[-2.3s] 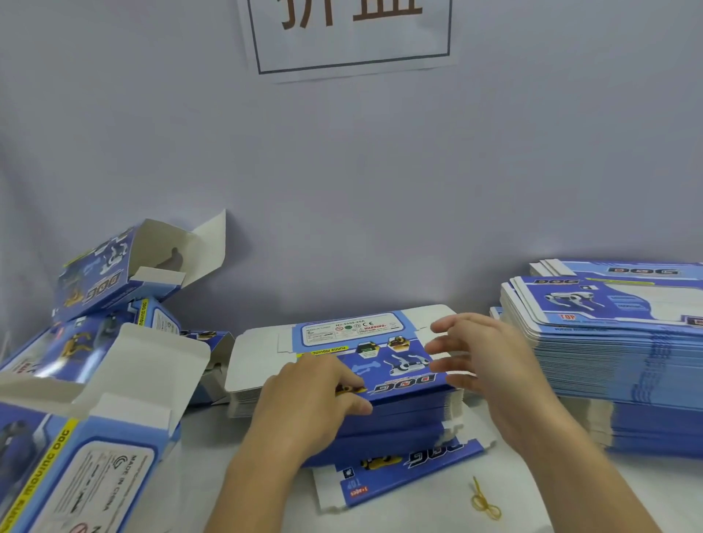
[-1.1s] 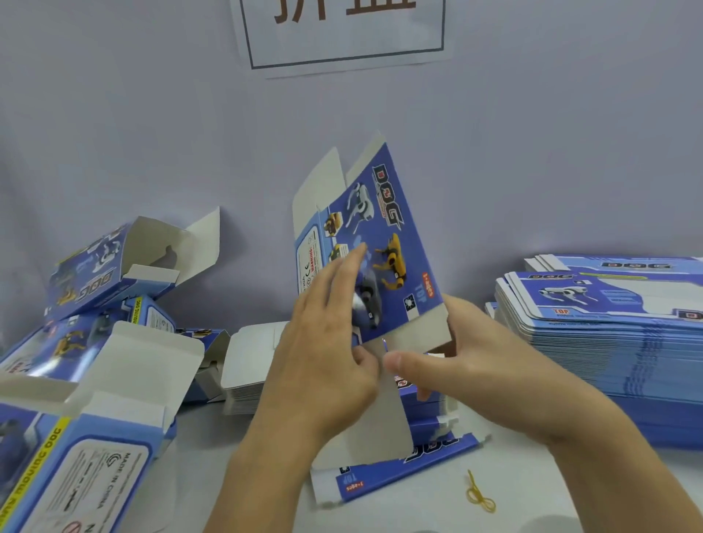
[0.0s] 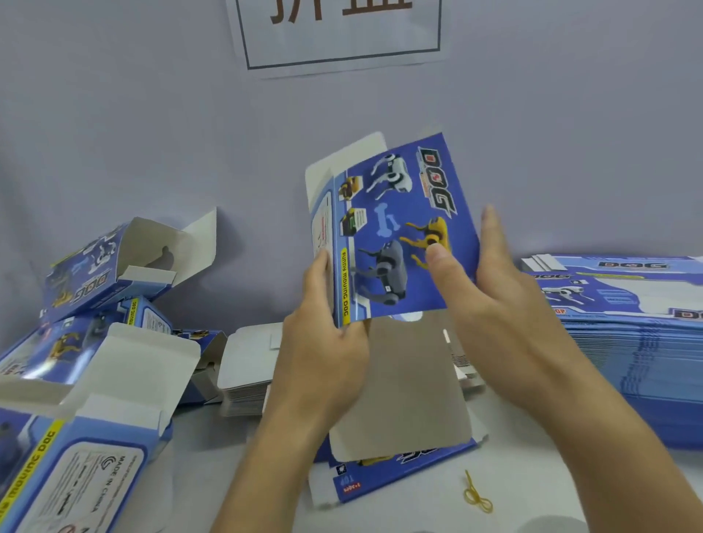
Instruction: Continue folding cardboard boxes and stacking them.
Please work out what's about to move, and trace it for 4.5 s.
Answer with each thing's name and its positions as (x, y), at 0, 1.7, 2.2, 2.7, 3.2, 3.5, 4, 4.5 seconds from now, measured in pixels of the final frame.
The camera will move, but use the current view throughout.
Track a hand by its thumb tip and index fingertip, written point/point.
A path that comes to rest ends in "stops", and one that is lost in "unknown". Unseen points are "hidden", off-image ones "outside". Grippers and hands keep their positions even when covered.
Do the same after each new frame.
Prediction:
blue robot dog cardboard box: (398, 236) (406, 288) (393, 329) (393, 332) (397, 333) (397, 345) (382, 359) (391, 383)
left hand: (363, 305)/(338, 243) (355, 267)/(304, 265) (332, 241)/(323, 246) (371, 274)/(358, 264) (357, 256)/(315, 199) (353, 262)/(325, 227) (355, 250)/(343, 224) (309, 261)/(322, 280)

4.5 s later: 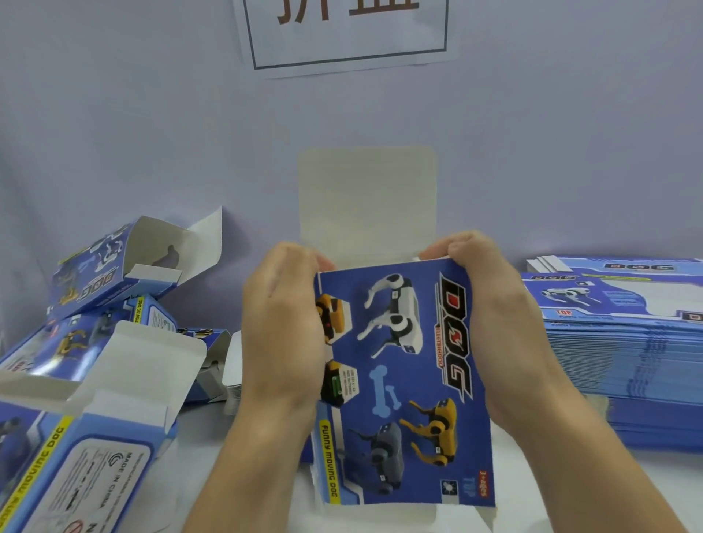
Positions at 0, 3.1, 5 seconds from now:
blue robot dog cardboard box: (398, 382) (415, 446) hidden
left hand: (316, 260)/(329, 279) (338, 314)/(355, 352) unknown
right hand: (439, 240)/(415, 266) (416, 333)/(407, 336) unknown

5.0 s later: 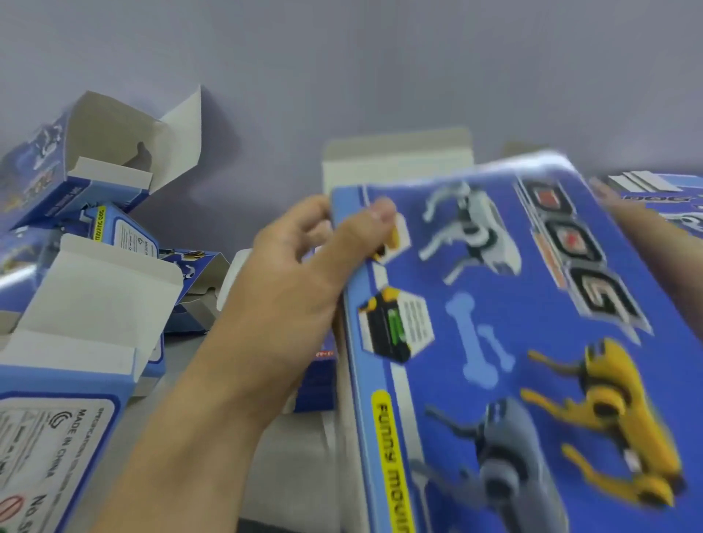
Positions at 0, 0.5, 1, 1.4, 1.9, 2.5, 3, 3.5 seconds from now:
blue robot dog cardboard box: hidden hidden hidden (486, 342) (464, 345) (465, 316) (464, 307) (466, 303)

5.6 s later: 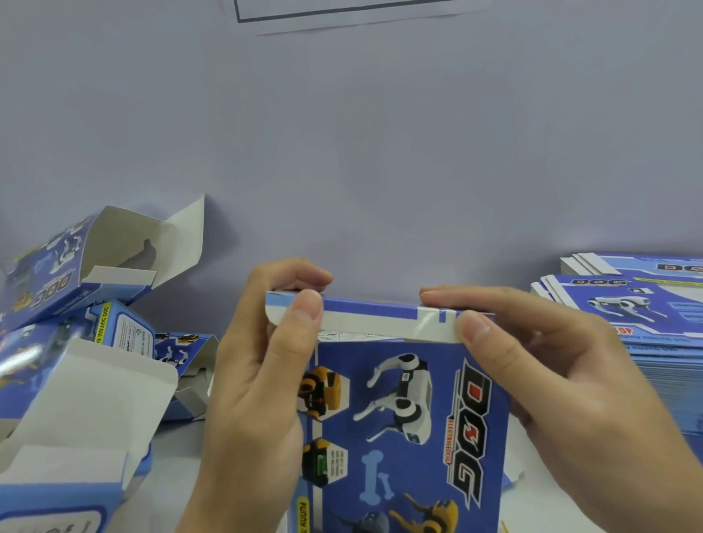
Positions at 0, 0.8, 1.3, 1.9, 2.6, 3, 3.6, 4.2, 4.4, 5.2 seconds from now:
left hand: (319, 299)/(339, 281) (344, 294)/(348, 287) (276, 286)/(297, 263) (295, 282)/(321, 252) (313, 288)/(336, 262) (302, 290)/(336, 271) (306, 299)/(342, 301) (323, 312)/(341, 301) (387, 345)/(354, 297) (350, 293)/(338, 279)
right hand: (486, 331)/(430, 296) (457, 301)/(451, 251) (445, 325)/(453, 247) (450, 316)/(487, 201) (480, 304)/(452, 268) (483, 323)/(449, 307) (472, 323)/(448, 324) (476, 322)/(459, 314) (458, 327)/(461, 329) (444, 331)/(455, 277)

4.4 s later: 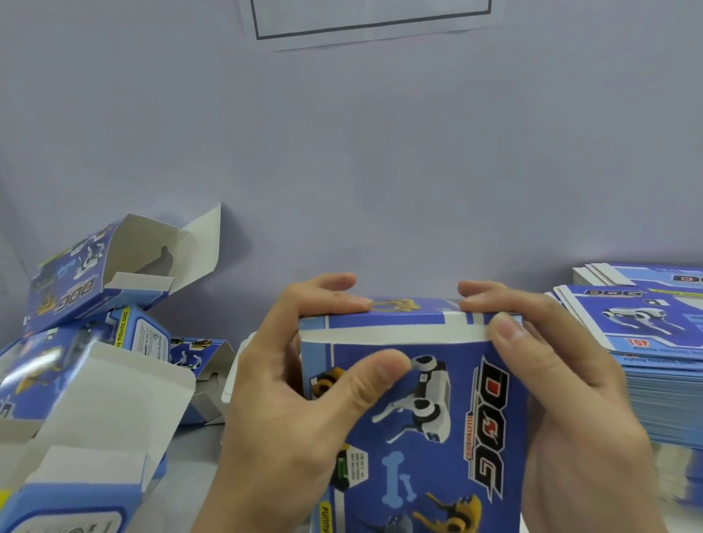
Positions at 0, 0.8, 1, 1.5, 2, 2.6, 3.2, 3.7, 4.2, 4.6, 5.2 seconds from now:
blue robot dog cardboard box: (415, 442) (423, 445) (416, 443) (424, 450) (418, 448) (423, 446) (426, 443) (454, 347) (473, 286) (382, 442) (412, 458)
left hand: (409, 356)/(373, 307) (369, 304)/(357, 289) (380, 312)/(359, 299) (407, 324)/(379, 300) (397, 315)/(376, 316) (383, 306)/(386, 309) (404, 344)/(404, 326) unknown
right hand: (474, 338)/(478, 340) (461, 342)/(471, 289) (478, 310)/(488, 262) (462, 328)/(485, 256) (474, 330)/(463, 324) (491, 334)/(465, 341) (473, 341)/(467, 322) (403, 367)/(371, 377) (505, 314)/(546, 278) (433, 456)/(454, 296) (431, 371)/(452, 266)

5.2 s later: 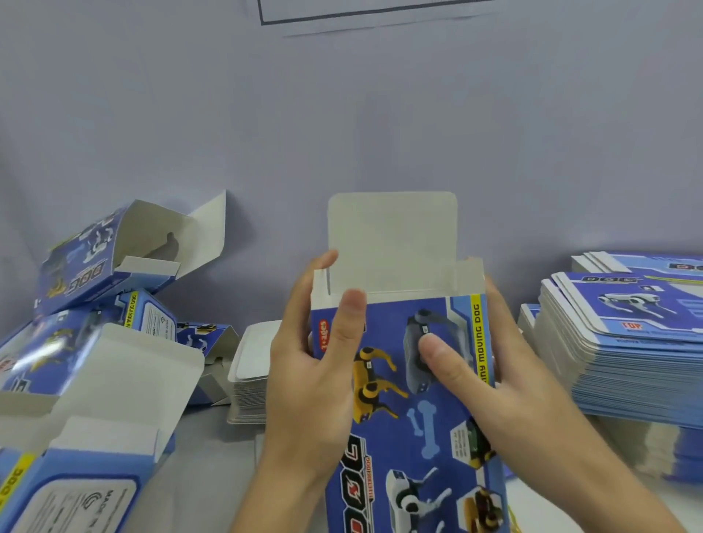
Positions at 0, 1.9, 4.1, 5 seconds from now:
blue robot dog cardboard box: (412, 423) (374, 474) (393, 386) (117, 163)
left hand: (361, 295)/(352, 246) (324, 315)/(342, 309) (334, 286)/(324, 275) (328, 304)/(247, 258)
right hand: (431, 345)/(453, 247) (442, 397)/(413, 341) (485, 333)/(441, 310) (555, 334)/(523, 332)

